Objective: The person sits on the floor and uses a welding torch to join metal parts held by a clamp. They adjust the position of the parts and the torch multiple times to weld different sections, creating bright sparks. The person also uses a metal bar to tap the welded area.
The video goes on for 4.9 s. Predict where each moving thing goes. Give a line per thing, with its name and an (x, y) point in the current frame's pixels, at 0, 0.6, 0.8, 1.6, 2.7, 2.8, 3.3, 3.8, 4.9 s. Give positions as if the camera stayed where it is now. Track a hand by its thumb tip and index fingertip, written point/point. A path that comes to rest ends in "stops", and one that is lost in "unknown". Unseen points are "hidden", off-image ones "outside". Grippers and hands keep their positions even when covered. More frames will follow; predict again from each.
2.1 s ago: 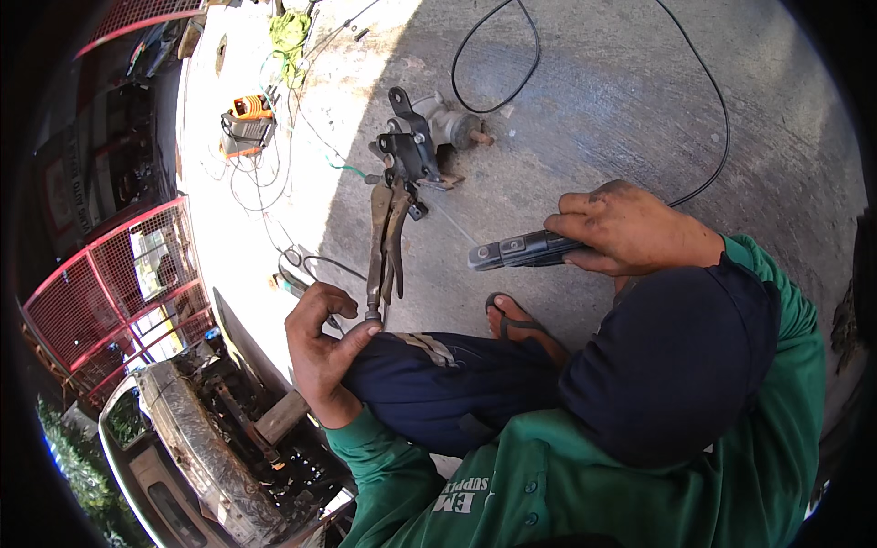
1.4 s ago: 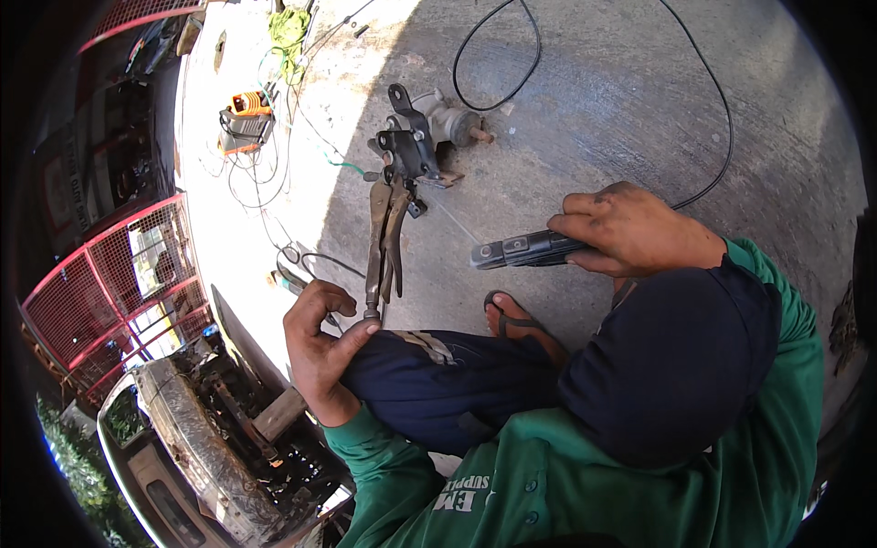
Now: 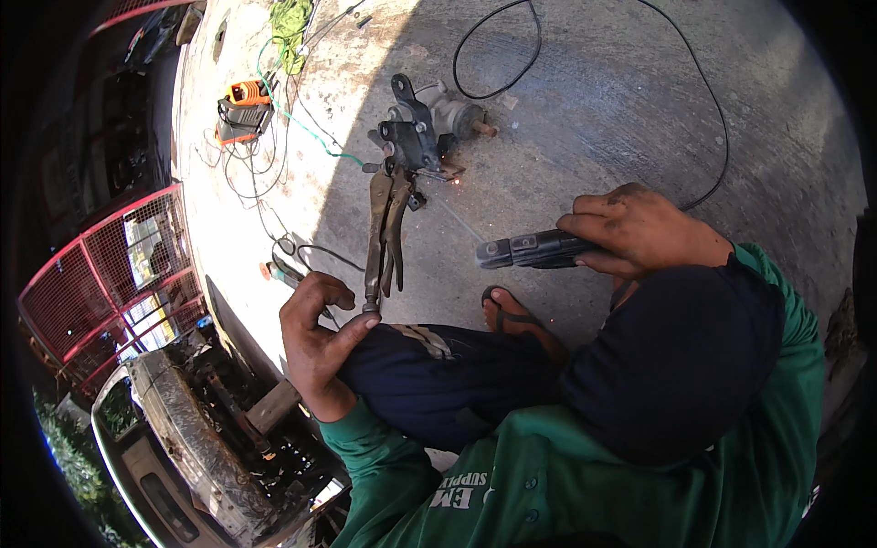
black welding electrode holder: (536, 249) (532, 244) (531, 244) (530, 244) (535, 253) (536, 253) (682, 94) (693, 13) hidden
right hand: (588, 261)/(572, 230) (583, 259)/(569, 228) (582, 258)/(569, 226) (579, 257)/(564, 224) (585, 264)/(574, 235) (586, 264)/(572, 234) (704, 152)/(687, 107) (698, 41)/(698, 37) unknown

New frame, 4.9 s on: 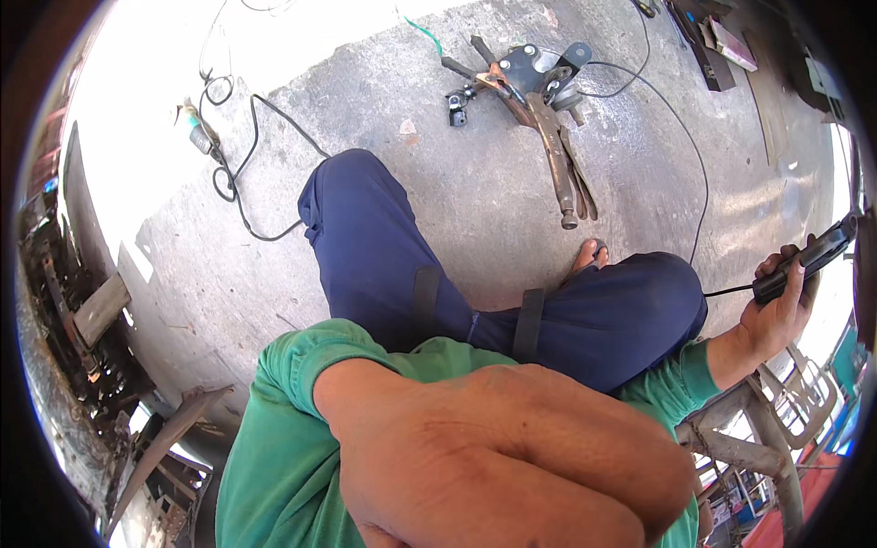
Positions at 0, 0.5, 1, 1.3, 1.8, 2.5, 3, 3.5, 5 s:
black welding electrode holder: (806, 260) (831, 366) hidden (845, 169) (835, 176) (794, 133) (780, 96) (827, 145) hidden
rusty locking pliers: (559, 158) (559, 158) (559, 158) (559, 158) (559, 158) (559, 158) (559, 156) (562, 155) (364, 51)
metal engine mount with black bracket: (543, 77) (543, 77) (543, 77) (543, 77) (543, 77) (543, 77) (543, 77) (546, 78) (461, 73)
copper ground clamp with black handles: (486, 74) (486, 74) (486, 74) (486, 74) (486, 74) (486, 74) (486, 74) (489, 73) (458, 27)
left hand: outside outside (405, 180)/(424, 157) (423, 151)/(400, 125) (431, 144)/(409, 128) (427, 143)/(408, 130) (537, 150)/(546, 176) (578, 156)/(581, 164) (340, 70)/(340, 73)
right hand: (798, 262)/(806, 242) (835, 353)/(836, 334) unknown

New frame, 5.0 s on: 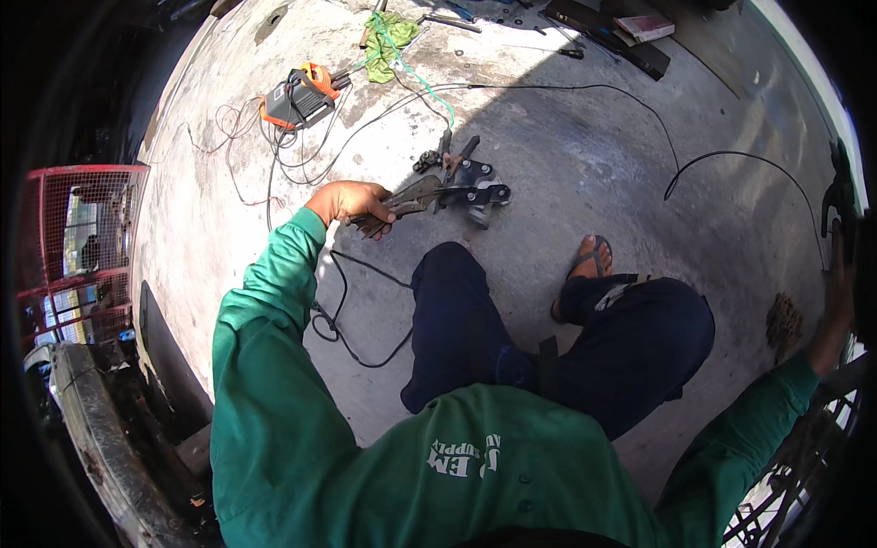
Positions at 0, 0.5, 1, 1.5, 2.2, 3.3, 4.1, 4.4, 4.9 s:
black welding electrode holder: hidden (744, 204) (796, 170) (626, 189) (546, 148) (514, 176) stops
rusty locking pliers: (403, 201) (390, 183) (384, 184) (378, 177) (367, 192) stops
metal engine mount with black bracket: (473, 189) (463, 188) (459, 189) (452, 189) (454, 186) (463, 180) stops
left hand: (391, 219)/(391, 221) (365, 197)/(353, 190) (364, 162)/(346, 174) (342, 156)/(327, 163) (313, 187)/(287, 191) (298, 197)/(288, 190) stops

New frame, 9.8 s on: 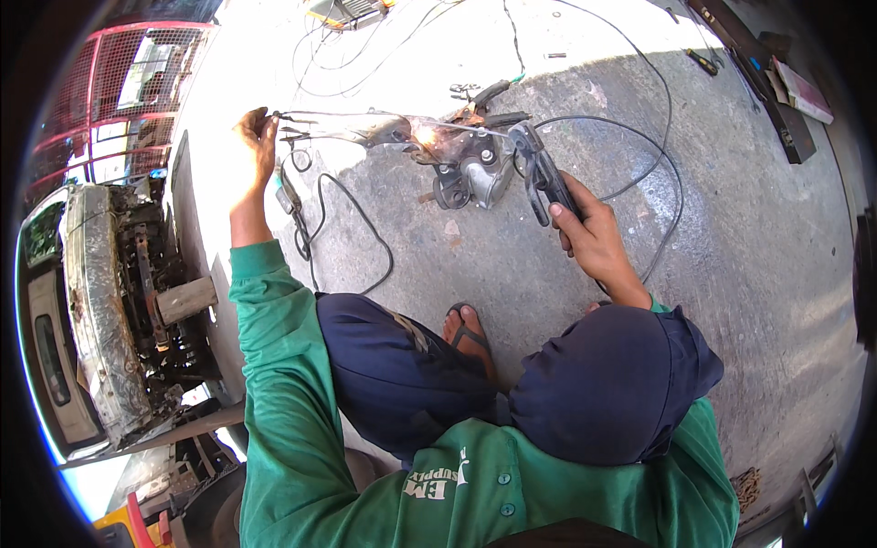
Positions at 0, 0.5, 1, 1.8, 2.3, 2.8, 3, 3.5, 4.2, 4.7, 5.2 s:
black welding electrode holder: (543, 170) (584, 167) (596, 170) (576, 180) (574, 181) (581, 186) (592, 180) (617, 161) (668, 66) outside outside
rusty locking pliers: (352, 129) (355, 121) (356, 121) (359, 122) (357, 123) (355, 124) (368, 128) (370, 133) (365, 119) (351, 121) (353, 117)
copper ground clamp with black handles: (481, 111) (481, 111) (482, 109) (481, 109) (481, 108) (472, 112) (471, 115) (463, 118) (470, 114) (484, 107) (484, 107)
left hand: (274, 113)/(266, 110) (282, 112)/(273, 105) (284, 107)/(271, 102) (288, 105)/(271, 98) (292, 109)/(272, 99) (288, 113)/(264, 100) (296, 105)/(278, 98) (303, 93)/(283, 97) (316, 80)/(312, 82) (304, 112)/(285, 103) (417, 249)/(413, 247)
right hand: (550, 209)/(554, 181) (583, 215)/(597, 176) (601, 221)/(610, 181) (588, 227)/(594, 187) (587, 227)/(590, 189) (589, 229)/(594, 189) (603, 223)/(612, 183) (626, 203)/(637, 162) (689, 123)/(696, 101) unknown

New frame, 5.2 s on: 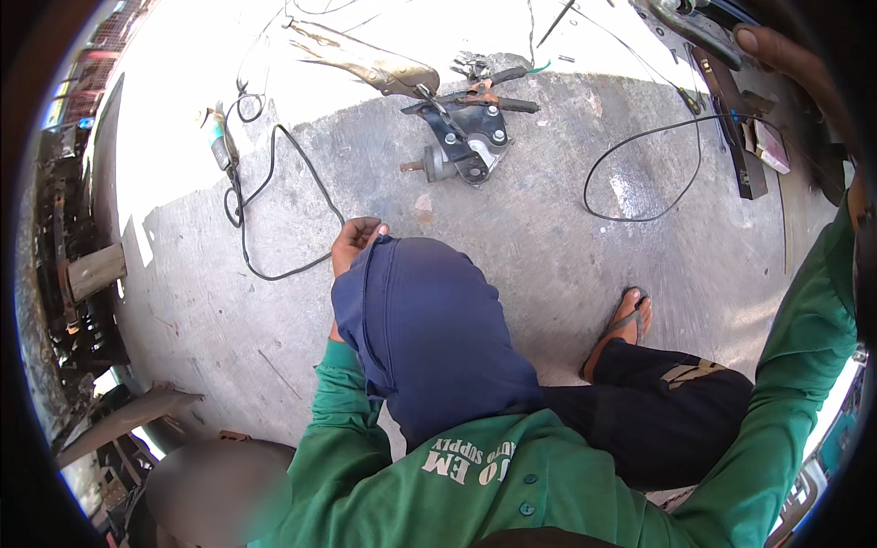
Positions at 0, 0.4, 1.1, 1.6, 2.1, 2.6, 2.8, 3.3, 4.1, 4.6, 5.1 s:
black welding electrode holder: (722, 52) (672, 60) (685, 60) (604, 149) (589, 152) (568, 154) (559, 152) (546, 148) (546, 147) (546, 146) (538, 145)
rusty locking pliers: (370, 66) (370, 66) (370, 66) (353, 74) (343, 75) (343, 75) (347, 73) (352, 73) stops
metal engine mount with black bracket: (463, 138) (463, 138) (463, 138) (438, 140) (426, 146) stops
copper ground clamp with black handles: (491, 92) (491, 92) (491, 92) (475, 84) stops
left hand: (378, 232)/(370, 230) (416, 342)/(406, 341) (424, 306)/(413, 304) (278, 102)/(235, 83) (279, 107)/(236, 73) (266, 109)/(242, 77) (268, 114)/(250, 74) (274, 124)/(253, 80) (281, 125)/(254, 73) (278, 128)/(257, 90) (278, 126)/(254, 85)

